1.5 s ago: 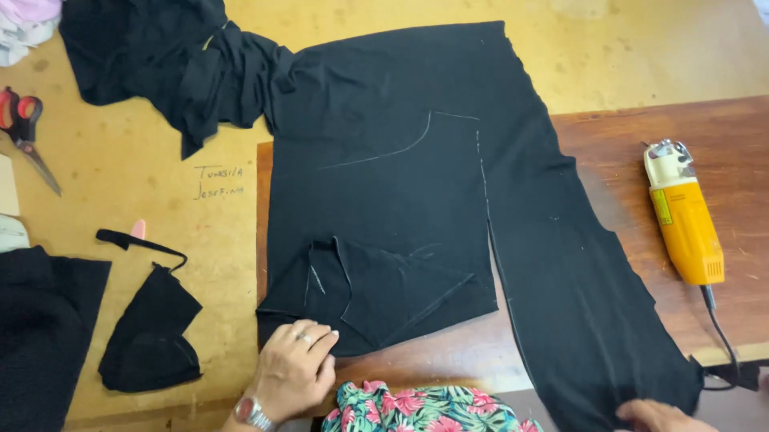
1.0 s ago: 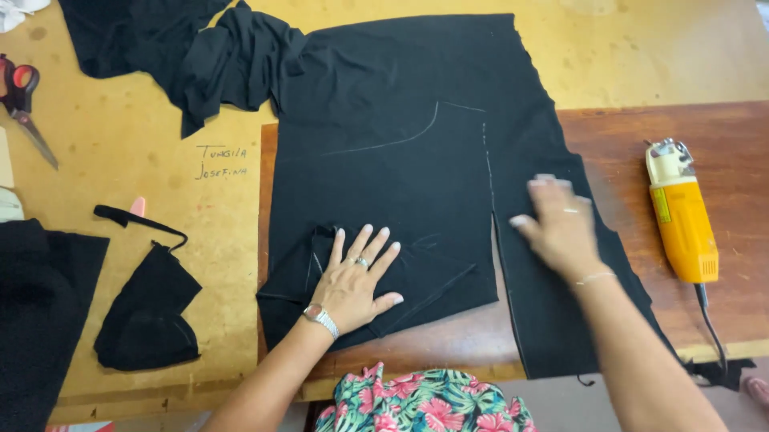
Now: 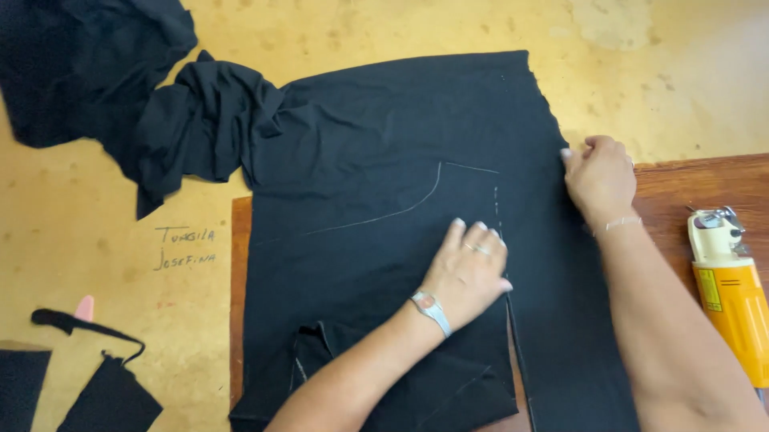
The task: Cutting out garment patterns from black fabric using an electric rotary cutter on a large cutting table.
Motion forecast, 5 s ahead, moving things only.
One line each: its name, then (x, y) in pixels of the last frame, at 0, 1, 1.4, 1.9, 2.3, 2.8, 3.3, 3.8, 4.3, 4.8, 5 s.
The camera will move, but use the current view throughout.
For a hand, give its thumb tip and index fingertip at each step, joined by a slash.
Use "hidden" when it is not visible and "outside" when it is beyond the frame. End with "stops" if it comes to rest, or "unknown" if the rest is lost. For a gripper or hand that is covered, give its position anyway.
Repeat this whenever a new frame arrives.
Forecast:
large black fabric sheet: (469, 186) (438, 174) (431, 178) (451, 186) (455, 189) (451, 186) (459, 183) stops
left hand: (500, 281)/(492, 240) (510, 312)/(513, 246) (510, 299)/(503, 236) (500, 281)/(481, 226) (497, 282)/(481, 226) (497, 282)/(493, 233) stops
right hand: (560, 154)/(576, 147) (429, 139)/(424, 103) (461, 180)/(461, 136) (498, 249)/(511, 207) (580, 203)/(596, 197) (597, 212)/(581, 212) (587, 207)/(585, 207) (563, 211)/(562, 187) (570, 206)/(584, 202) (567, 213)/(576, 212) (579, 216)/(581, 193)

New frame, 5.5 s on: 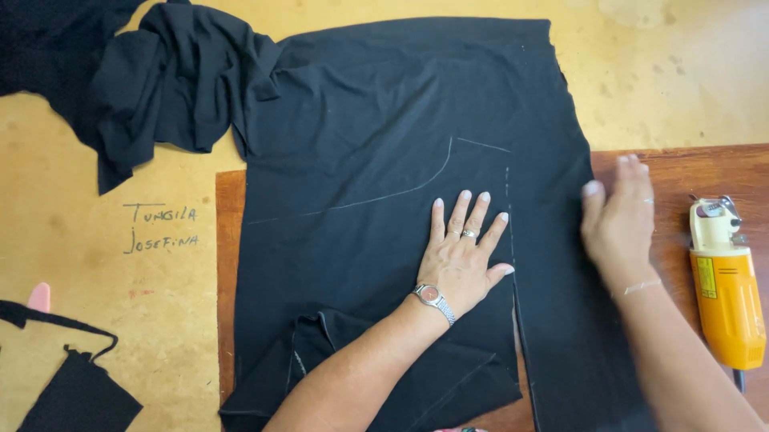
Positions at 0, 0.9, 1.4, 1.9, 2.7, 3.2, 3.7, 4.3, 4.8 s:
large black fabric sheet: (466, 162) (470, 163) (469, 164) (472, 160) (470, 164) (461, 158) (466, 164) (465, 178) (465, 178)
left hand: (510, 267)/(505, 214) (515, 270)/(511, 217) (559, 306)/(565, 247) (559, 324)/(567, 265) (447, 212)/(436, 163) (492, 244)/(490, 191) (348, 179)/(325, 134) (476, 414)/(490, 374) (527, 378)/(515, 336)
right hand: (569, 200)/(581, 169) (603, 197)/(624, 177) (522, 141)/(525, 113) (519, 162)/(519, 126) (590, 211)/(606, 207) (557, 222)/(562, 201) (533, 211)/(551, 166) (683, 303)/(760, 299) (690, 306)/(745, 304)

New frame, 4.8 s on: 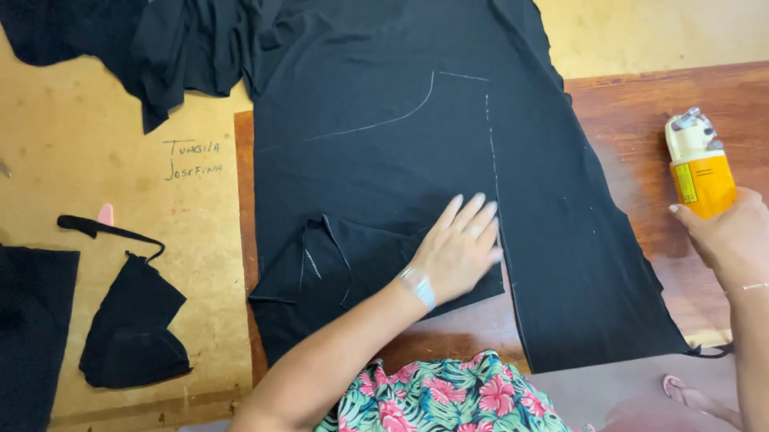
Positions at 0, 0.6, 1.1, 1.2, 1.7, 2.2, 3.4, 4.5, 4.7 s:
yellow electric rotary cutter: (704, 180) (755, 203) (617, 282) (594, 304) (523, 281) (519, 242) (503, 133) (611, 238) (613, 233)
large black fabric sheet: (451, 102) (451, 102) (449, 97) (451, 99) (436, 96) (430, 93) (426, 87) (441, 96) (442, 99)
left hand: (504, 256)/(494, 223) (512, 239)/(516, 181) (470, 275)/(476, 265) (459, 268)/(467, 261) (436, 260)/(446, 252) (432, 258)/(441, 254) (436, 258)/(443, 255) (462, 280)/(464, 255) (451, 262)/(457, 252)
right hand: (671, 208)/(724, 201) (766, 218)/(716, 204) (625, 319)/(598, 283) (598, 342)/(580, 313) (511, 318)/(523, 308) (505, 271)/(518, 261) (487, 155)/(505, 150) (608, 268)/(594, 246) (614, 267)/(598, 245)

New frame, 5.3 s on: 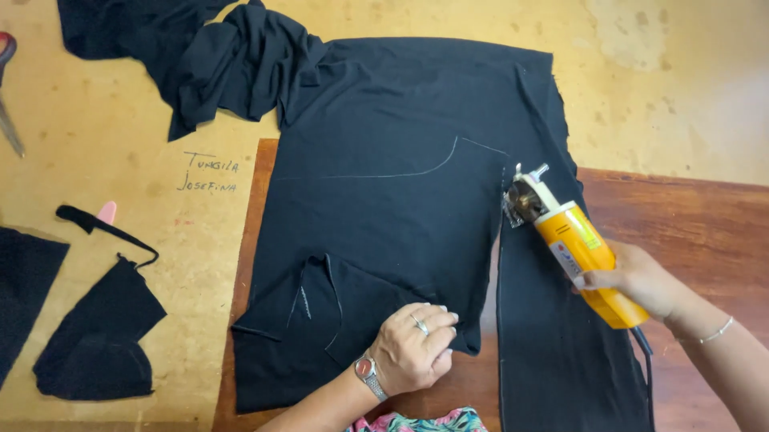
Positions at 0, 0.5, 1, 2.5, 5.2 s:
yellow electric rotary cutter: (577, 246) (576, 198) (578, 175) (542, 143) (711, 385)
large black fabric sheet: (469, 162) (466, 159) (503, 120) stops
left hand: (448, 342)/(453, 332) (490, 336)/(462, 327) (522, 270)/(502, 204) (520, 269)/(500, 204) (379, 256)/(369, 226)
right hand: (578, 284)/(569, 263) (580, 228)/(570, 209) (591, 208)/(576, 182) (558, 176)/(546, 149) (715, 430)/(691, 374)

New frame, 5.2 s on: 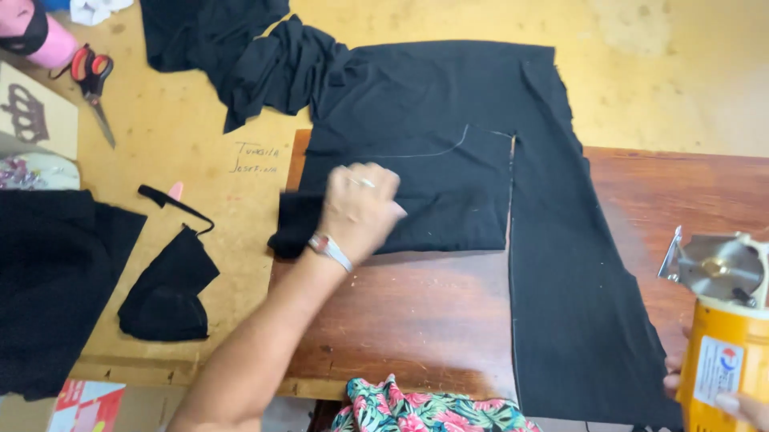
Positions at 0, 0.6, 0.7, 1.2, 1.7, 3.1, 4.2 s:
yellow electric rotary cutter: (727, 342) (644, 361) (625, 357) (622, 359) (630, 346) (646, 326) (512, 362)
large black fabric sheet: (517, 108) (517, 108) (517, 108) (517, 108) (503, 97) (522, 180) (522, 180)
black fabric garment panel: (408, 210) (319, 292) (275, 291) (252, 295) (302, 251) (302, 251) (336, 252)
left hand: (401, 223)/(391, 195) (296, 294)/(300, 293) (272, 285)/(276, 265) (335, 263)/(307, 217) (408, 162)/(393, 120) (429, 247)/(418, 196) (374, 350)/(379, 360)
right hand: (731, 383)/(708, 335) (634, 398)/(616, 349) (618, 394)/(601, 348) (616, 412)/(599, 357) (636, 370)/(604, 337) (658, 346)/(632, 300) (521, 407)/(522, 370)

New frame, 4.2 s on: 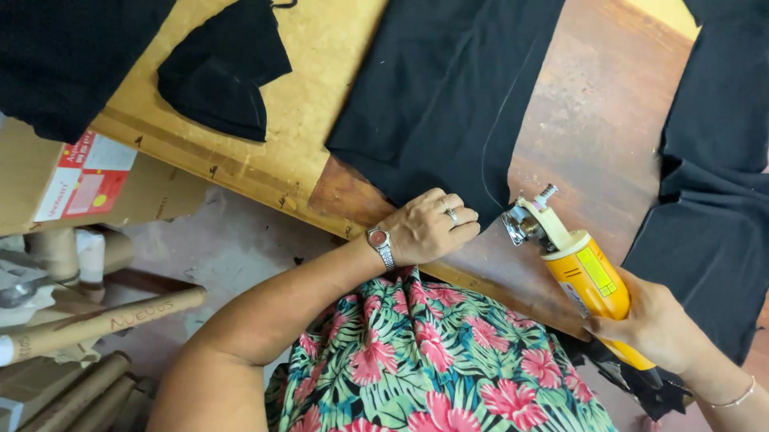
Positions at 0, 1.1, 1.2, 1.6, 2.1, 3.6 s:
yellow electric rotary cutter: (586, 278) (572, 259) (568, 257) (545, 245) (520, 226) (522, 58)
black fabric garment panel: (451, 90) (476, 93) stops
left hand: (472, 216)/(470, 228) (444, 151)/(433, 147) (437, 151)/(437, 116) (423, 154)/(445, 88) (414, 148)/(436, 81) (408, 130)/(433, 65)
right hand: (583, 319)/(589, 289) (566, 300)/(570, 266) (557, 296)/(567, 267) (524, 281)/(535, 258) (489, 251)/(504, 233) (476, 65)/(502, 72)

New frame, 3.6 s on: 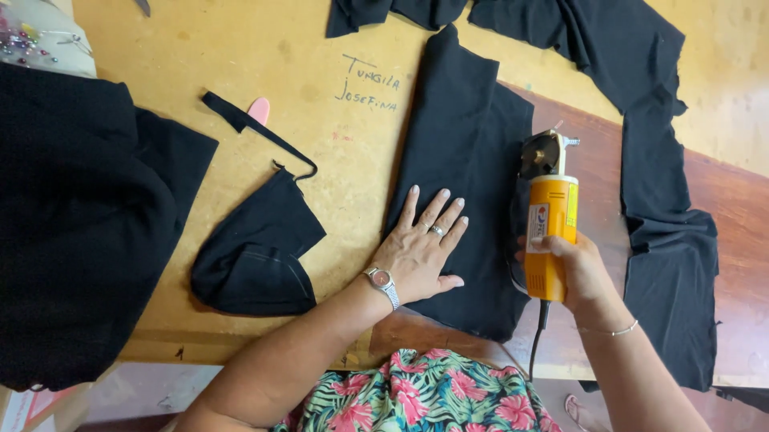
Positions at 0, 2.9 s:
yellow electric rotary cutter: (550, 216) outside
black fabric garment panel: (463, 186) (420, 187)
left hand: (461, 281)/(466, 219) (503, 320)/(504, 302)

